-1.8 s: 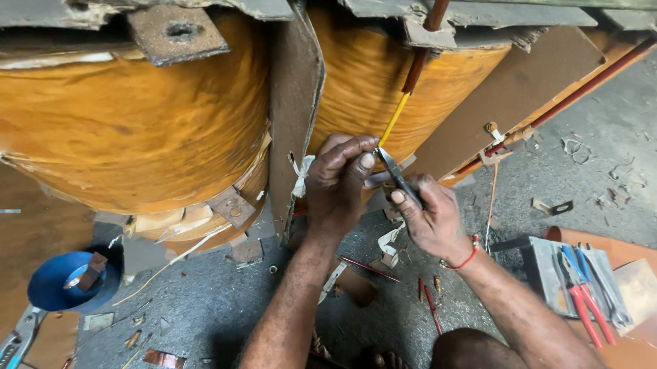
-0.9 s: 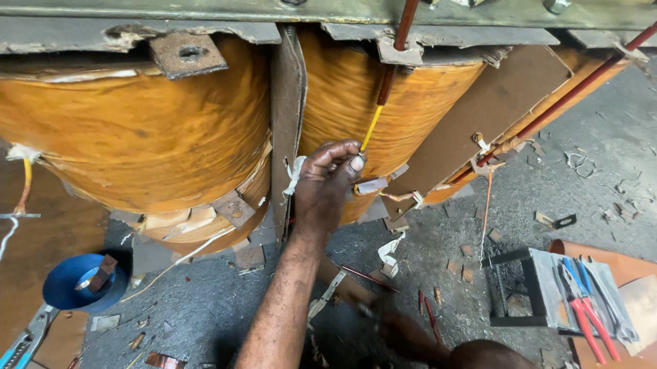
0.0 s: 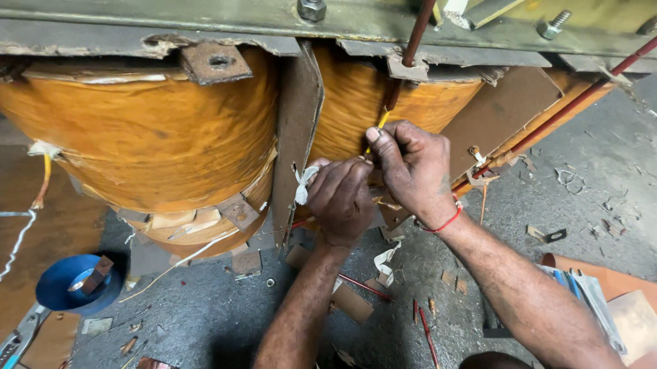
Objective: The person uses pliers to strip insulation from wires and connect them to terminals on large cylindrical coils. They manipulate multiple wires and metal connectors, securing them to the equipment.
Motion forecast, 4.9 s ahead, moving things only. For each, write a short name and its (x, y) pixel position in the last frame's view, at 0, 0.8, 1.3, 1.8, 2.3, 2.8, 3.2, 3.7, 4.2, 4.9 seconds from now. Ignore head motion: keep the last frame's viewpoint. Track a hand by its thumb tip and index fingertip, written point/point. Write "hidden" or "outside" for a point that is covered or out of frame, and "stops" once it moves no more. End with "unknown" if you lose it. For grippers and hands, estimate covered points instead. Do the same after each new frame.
wire with dark red and yellow sleeving: (392, 100) (390, 105) (392, 104) (388, 110) (392, 114) (394, 112) (394, 117) (390, 117) (391, 118) (385, 122)
coil lead wire with crinkled white wrap: hidden (365, 163) (366, 164) (361, 161) (362, 166) (363, 161) (362, 165) (361, 165) (361, 165) (359, 183)
left hand: (359, 169)/(366, 163) (363, 171)/(362, 152) (358, 171)/(355, 145) (355, 166)/(360, 150) (357, 170)/(348, 135) (359, 166)/(364, 147) (359, 166)/(364, 152) (350, 168)/(342, 135) (355, 170)/(354, 152) (356, 172)/(348, 182)
right hand: (375, 134)/(378, 143) (376, 157)/(373, 151) (378, 183)/(381, 161) (357, 196)/(368, 147) (363, 198)/(359, 156) (361, 198)/(371, 159) (361, 195)/(359, 158) (341, 155)/(363, 161) (359, 175)/(374, 158) (364, 182)/(377, 161)

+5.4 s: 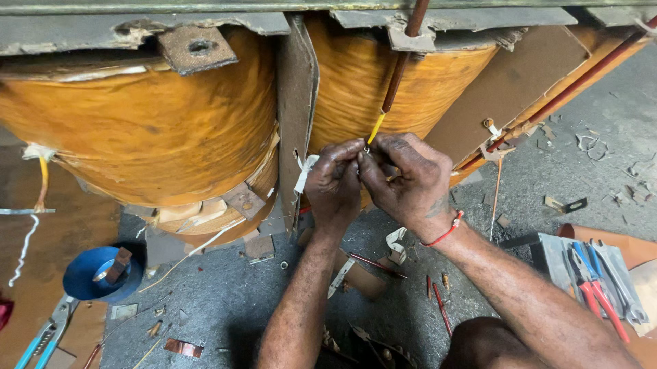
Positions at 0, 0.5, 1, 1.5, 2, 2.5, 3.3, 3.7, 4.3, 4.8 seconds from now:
wire with dark red and yellow sleeving: (390, 98) (389, 94) (392, 97) (394, 98) (402, 97) (400, 96) (403, 93) (409, 99) stops
coil lead wire with crinkled white wrap: (366, 151) (364, 149) (366, 144) (368, 151) (369, 152) (370, 152) (368, 149) (376, 154) (371, 151) (382, 165)
left hand: (356, 156)/(359, 143) (361, 155)/(357, 127) (363, 152)/(340, 119) (366, 161)/(338, 120) (364, 158)/(372, 153) (370, 163)/(369, 156) (367, 158)/(372, 153) (373, 159)/(375, 152) (370, 162)/(373, 153) (367, 158)/(375, 151)
right hand: (368, 158)/(375, 143) (381, 134)/(383, 128) (372, 172)/(367, 140) (382, 172)/(382, 142) (370, 173)/(364, 152) (377, 134)/(380, 130) (368, 166)/(378, 141) (383, 171)/(379, 157) (381, 147)/(379, 138) (372, 187)/(366, 167)

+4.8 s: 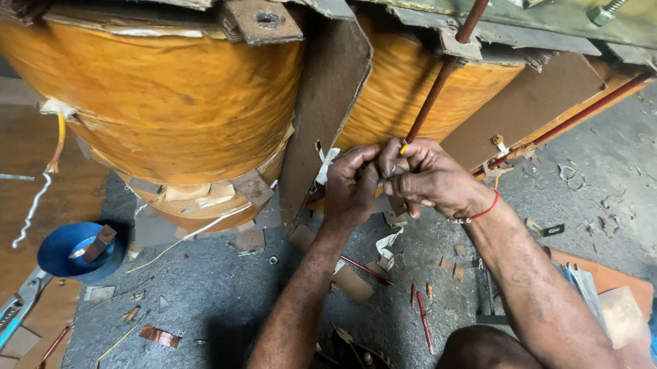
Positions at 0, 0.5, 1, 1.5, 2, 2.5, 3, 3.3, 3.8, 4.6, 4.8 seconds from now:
steel cutting pliers: (354, 346) (354, 346) (354, 346) (354, 346) (354, 346) (354, 346) (354, 346) (354, 346) (354, 346) (408, 209) (410, 208)
wire with dark red and yellow sleeving: (428, 105) (431, 102) (422, 100) (429, 102) (429, 103) (428, 102) (426, 103) (422, 105) (398, 110) (437, 107) (445, 105)
coil lead wire with crinkled white wrap: (393, 169) (391, 159) (388, 156) (386, 153) (392, 167) (389, 157) (384, 156) (383, 157) (372, 158) (391, 154) (395, 154)
left hand: (379, 160)/(387, 155) (382, 160)/(388, 155) (384, 164)/(386, 161) (383, 161)/(388, 152) (385, 160)/(390, 150) (388, 156)/(391, 142) (387, 175)/(384, 137) (381, 182)/(379, 155) (377, 185)/(354, 143) (386, 181)/(384, 153) (391, 178)/(391, 150)
right hand: (383, 189)/(378, 170) (396, 170)/(403, 165) (398, 134)/(406, 140) (392, 190)/(387, 147) (377, 201)/(384, 165) (413, 157)/(410, 141) (401, 150)/(397, 139) (411, 224)/(394, 208) (342, 348)/(338, 331) (437, 241)/(427, 233) (443, 237)/(435, 228)

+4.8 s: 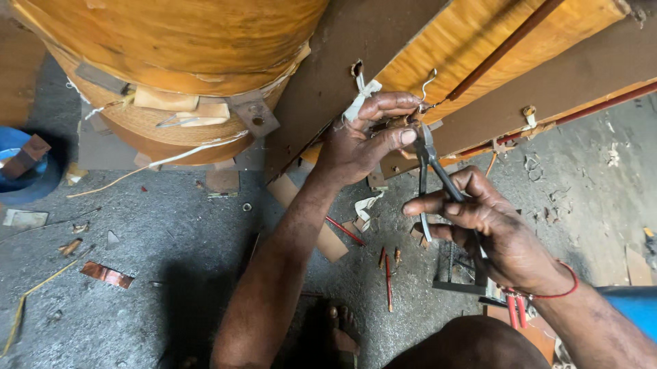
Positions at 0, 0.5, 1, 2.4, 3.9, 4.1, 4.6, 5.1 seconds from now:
steel cutting pliers: (432, 167) (442, 161) (444, 157) (343, 284) hidden hidden hidden hidden
wire with dark red and yellow sleeving: (500, 52) (512, 42) (515, 45) (482, 47) (471, 34) (476, 41) (488, 44) (463, 36)
coil lead wire with crinkled white wrap: (423, 104) (426, 103) (428, 104) (406, 110) (392, 101) (399, 105) (407, 103) (399, 115)
left hand: (413, 131)/(418, 98) (425, 127)/(426, 97) (424, 128)/(424, 104) (397, 129)/(401, 106) (386, 116)/(392, 101) (387, 120)/(390, 104) (395, 128)/(405, 92) (379, 121)/(393, 103)
right hand: (456, 204)/(446, 194) (471, 193)/(452, 172) (477, 184)/(441, 153) (330, 301)/(338, 294) (402, 122)/(406, 106) (408, 114)/(410, 105) (404, 119)/(420, 95) (405, 127)/(411, 115)

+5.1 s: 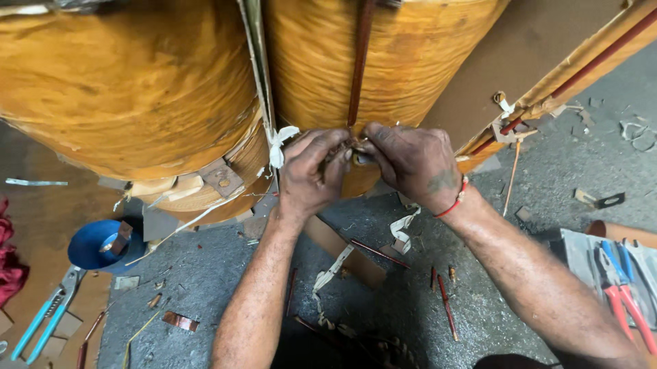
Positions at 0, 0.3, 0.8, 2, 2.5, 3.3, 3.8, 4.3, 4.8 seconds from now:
steel cutting pliers: hidden hidden hidden hidden (368, 335) (393, 242) (376, 157) (360, 164) (357, 164)
wire with dark red and yellow sleeving: (359, 64) (355, 66) (351, 64) (332, 55) (328, 73) (328, 89) stops
coil lead wire with crinkled white wrap: (358, 140) (350, 153) (349, 141) (343, 143) (347, 143) (329, 134) stops
left hand: (344, 150)/(346, 132) (342, 151)/(340, 134) (333, 147)/(334, 137) (345, 162)/(334, 129) (337, 165)/(330, 128) (324, 149)/(322, 138) (327, 152)/(325, 140) (331, 161)/(327, 139) (325, 160)/(318, 142)
right hand: (367, 149)/(369, 137) (351, 176)/(347, 162) (359, 147)/(371, 151) (356, 137)/(364, 138) (374, 269)/(379, 262) (388, 270)/(396, 265) (362, 194)/(371, 163) (355, 206)/(377, 192) (357, 193)/(378, 193)

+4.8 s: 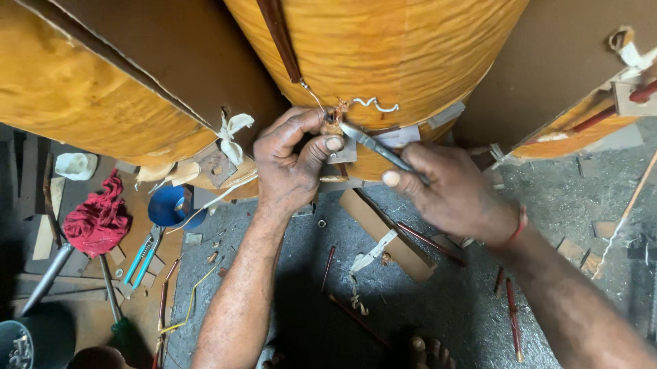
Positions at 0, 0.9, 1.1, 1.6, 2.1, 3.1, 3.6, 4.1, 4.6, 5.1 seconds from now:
steel cutting pliers: (376, 147) (371, 156) (371, 155) (387, 163) (426, 285) (422, 195) (399, 163) (428, 172) (284, 115) (366, 102)
wire with dark red and yellow sleeving: (281, 41) (281, 41) (281, 41) (281, 41) (268, 42) (261, 57) (247, 6) stops
left hand: (341, 139)/(331, 116) (339, 142)/(331, 121) (339, 141)/(329, 118) (340, 147)/(327, 130) (330, 118)/(311, 101) (311, 87)/(302, 81) (309, 151)/(300, 134) (377, 165)/(349, 146) (365, 152)/(356, 138) (371, 164)/(365, 155)
right hand: (384, 180)/(416, 180) (377, 191)/(401, 182) (387, 176)/(393, 198) (390, 196)/(410, 187) (428, 300)/(437, 293) (397, 219)/(384, 218) (355, 148)/(368, 165) (458, 191)/(471, 175) (392, 133)/(414, 92) (433, 111)/(451, 89)

